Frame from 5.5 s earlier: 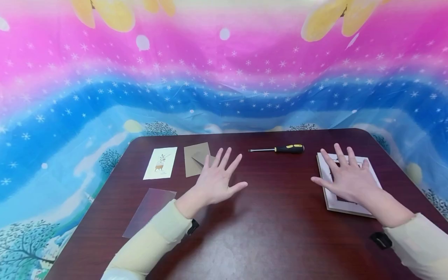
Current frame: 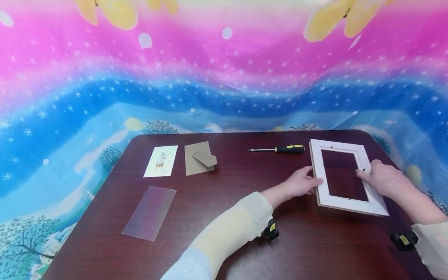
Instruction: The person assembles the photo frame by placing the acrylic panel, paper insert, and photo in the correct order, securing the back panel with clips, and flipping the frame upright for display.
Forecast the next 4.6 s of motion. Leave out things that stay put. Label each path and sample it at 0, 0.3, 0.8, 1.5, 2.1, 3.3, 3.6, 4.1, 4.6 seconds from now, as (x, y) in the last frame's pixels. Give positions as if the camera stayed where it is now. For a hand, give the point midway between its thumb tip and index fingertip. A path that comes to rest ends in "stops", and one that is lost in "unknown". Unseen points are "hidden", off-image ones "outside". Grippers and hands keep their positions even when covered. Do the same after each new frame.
white photo frame: (346, 175) (337, 176) (319, 173) (292, 174) (274, 175) (256, 183) stops
left hand: (323, 175) (315, 176) (296, 176) (269, 178) (252, 177) (236, 180) (235, 182) stops
right hand: (371, 173) (360, 166) (341, 164) (314, 163) (296, 162) (278, 172) (276, 173) stops

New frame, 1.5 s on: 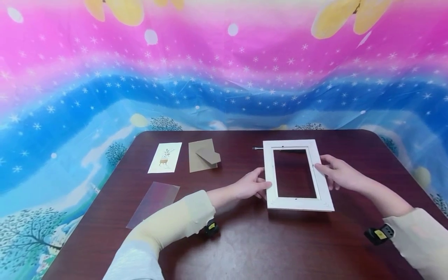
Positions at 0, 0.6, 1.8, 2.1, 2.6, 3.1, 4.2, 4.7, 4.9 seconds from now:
white photo frame: (295, 173) (277, 173) (259, 181) (259, 183) stops
left hand: (273, 176) (255, 175) (239, 178) stops
right hand: (318, 162) (300, 161) (282, 171) (280, 172) (279, 173) stops

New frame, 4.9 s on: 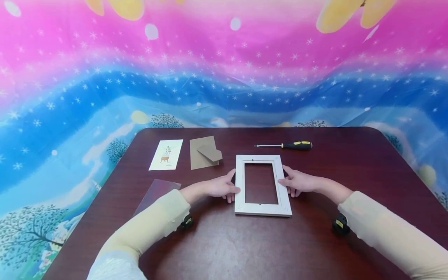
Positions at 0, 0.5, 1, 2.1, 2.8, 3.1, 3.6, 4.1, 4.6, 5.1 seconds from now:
left hand: (240, 179) (226, 182) (182, 166) (159, 192) (161, 192) (162, 192) (162, 192) (161, 192) (163, 191) (165, 190)

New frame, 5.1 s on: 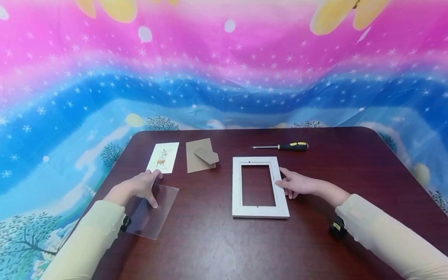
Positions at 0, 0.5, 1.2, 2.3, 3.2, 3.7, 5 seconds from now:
clear acrylic panel: (153, 211) (153, 210) (151, 208) (158, 200) (197, 175) (216, 167) (248, 159)
left hand: (161, 194) (159, 196) (153, 190) (151, 180) (185, 156) (204, 146) (235, 141)

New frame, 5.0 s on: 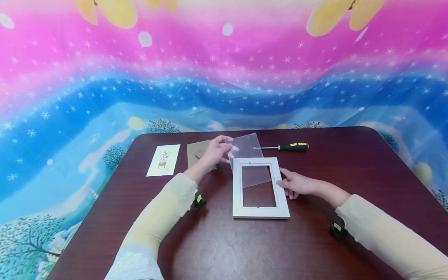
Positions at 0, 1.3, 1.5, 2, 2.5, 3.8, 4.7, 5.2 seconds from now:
clear acrylic panel: (249, 160) (255, 172) (256, 174) (257, 180) (257, 183) (258, 185) stops
left hand: (235, 143) (244, 153) (245, 155) (247, 158) (248, 161) (249, 166) stops

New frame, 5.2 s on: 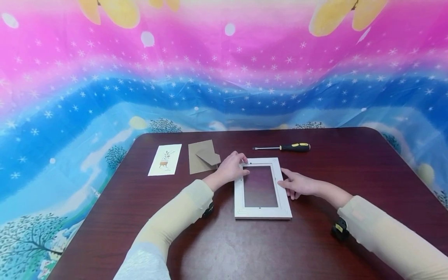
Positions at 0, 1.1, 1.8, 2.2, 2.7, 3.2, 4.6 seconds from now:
left hand: (250, 169) (224, 163) (168, 150) (156, 157) (159, 161) (160, 163) (154, 163)

